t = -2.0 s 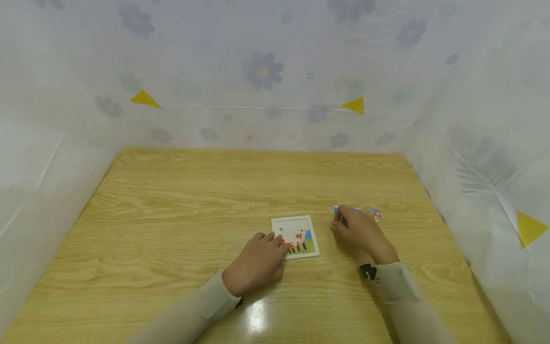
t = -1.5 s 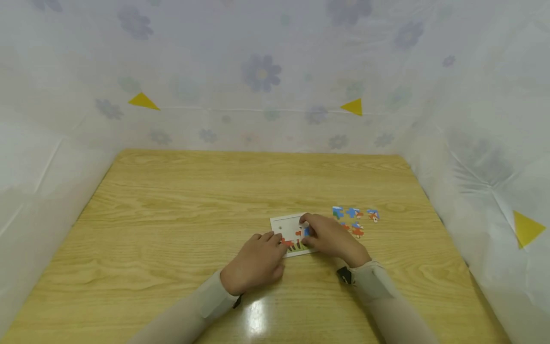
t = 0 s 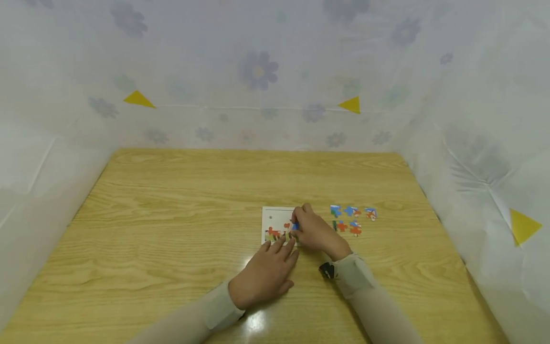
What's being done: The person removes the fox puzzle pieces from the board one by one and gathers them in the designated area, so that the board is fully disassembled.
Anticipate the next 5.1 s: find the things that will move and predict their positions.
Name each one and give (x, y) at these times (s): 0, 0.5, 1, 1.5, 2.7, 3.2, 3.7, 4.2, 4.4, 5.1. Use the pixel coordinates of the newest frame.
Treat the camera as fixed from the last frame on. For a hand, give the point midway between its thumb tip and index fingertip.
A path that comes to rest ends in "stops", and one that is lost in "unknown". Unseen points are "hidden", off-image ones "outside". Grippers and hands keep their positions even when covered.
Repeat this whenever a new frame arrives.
blue, white and orange puzzle piece: (293, 226) (292, 226) (320, 220) (368, 219) (374, 226) stops
orange and green corner puzzle piece: (272, 234) (272, 234) (272, 234) (272, 234) (272, 234) (272, 234) (261, 238) (252, 242) (259, 242) (257, 242)
left hand: (298, 268) (297, 267) (297, 266) (296, 266) (295, 265) (293, 267) (282, 244) (268, 232) (267, 235) (266, 236)
right hand: (295, 229) (293, 226) (320, 221) (369, 217) (375, 227) (368, 223) (318, 224) (270, 233) (271, 238) (274, 240)

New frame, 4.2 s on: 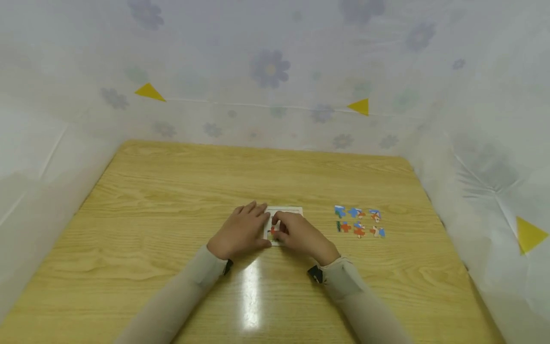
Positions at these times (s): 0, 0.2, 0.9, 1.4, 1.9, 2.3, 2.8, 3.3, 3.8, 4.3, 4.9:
orange and green corner puzzle piece: (272, 233) (274, 235) (274, 235) (274, 235) (275, 236) (288, 236) (344, 241) (346, 246) stops
right hand: (275, 231) (275, 235) (278, 237) (278, 236) (278, 237) (293, 238) (346, 239) (350, 244) (349, 244) (334, 236) (281, 229)

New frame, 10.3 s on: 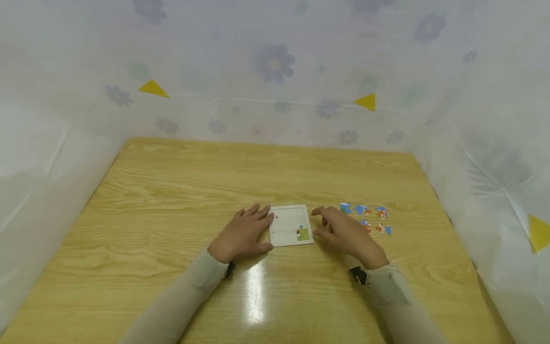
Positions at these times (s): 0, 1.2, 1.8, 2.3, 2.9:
green corner puzzle piece: (303, 233) (302, 235) (302, 234) (316, 236) (372, 240)
right hand: (315, 224) (307, 233) (306, 233) (321, 235) (377, 236)

